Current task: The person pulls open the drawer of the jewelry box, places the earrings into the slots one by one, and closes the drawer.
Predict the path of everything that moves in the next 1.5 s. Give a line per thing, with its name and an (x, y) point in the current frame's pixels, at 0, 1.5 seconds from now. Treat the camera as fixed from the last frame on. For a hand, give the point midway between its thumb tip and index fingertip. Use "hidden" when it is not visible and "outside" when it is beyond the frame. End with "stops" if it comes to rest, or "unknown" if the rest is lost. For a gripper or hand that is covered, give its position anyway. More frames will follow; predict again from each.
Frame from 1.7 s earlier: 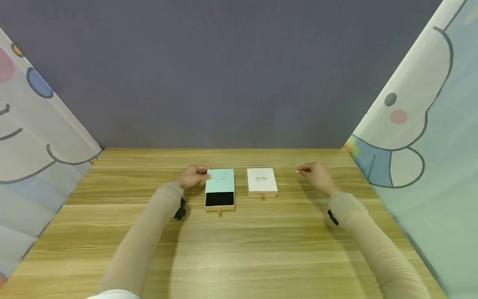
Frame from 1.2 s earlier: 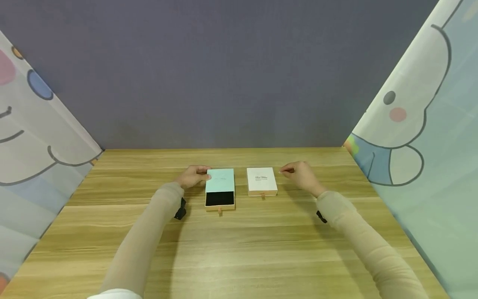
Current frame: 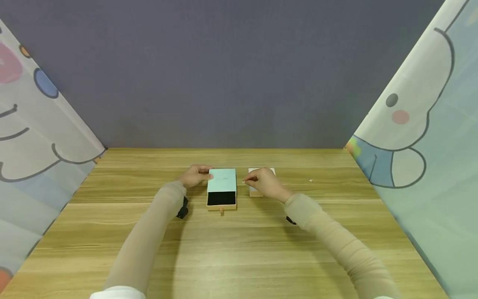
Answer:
small white stud earring: (243, 182) (217, 196)
right hand: (243, 184) (215, 199)

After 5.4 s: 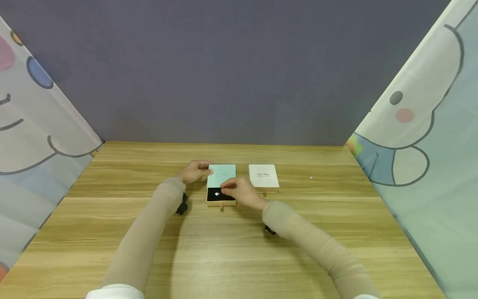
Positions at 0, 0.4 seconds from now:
right hand: (218, 192) (236, 187)

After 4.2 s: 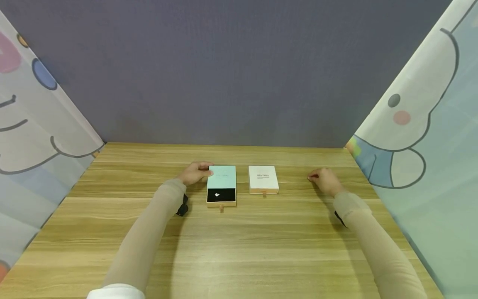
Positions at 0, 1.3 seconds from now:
small white stud earring: (308, 178) (287, 168)
right hand: (311, 180) (289, 170)

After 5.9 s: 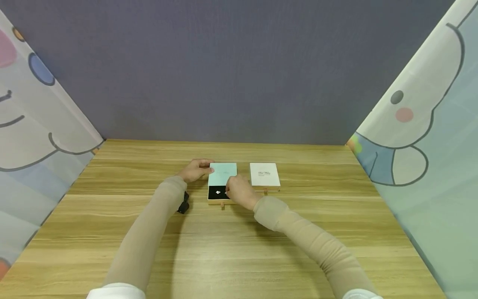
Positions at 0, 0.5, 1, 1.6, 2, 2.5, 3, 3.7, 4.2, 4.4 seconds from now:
right hand: (226, 196) (224, 194) (224, 190) (222, 205) (224, 213) (218, 210) (218, 209) (218, 204) stops

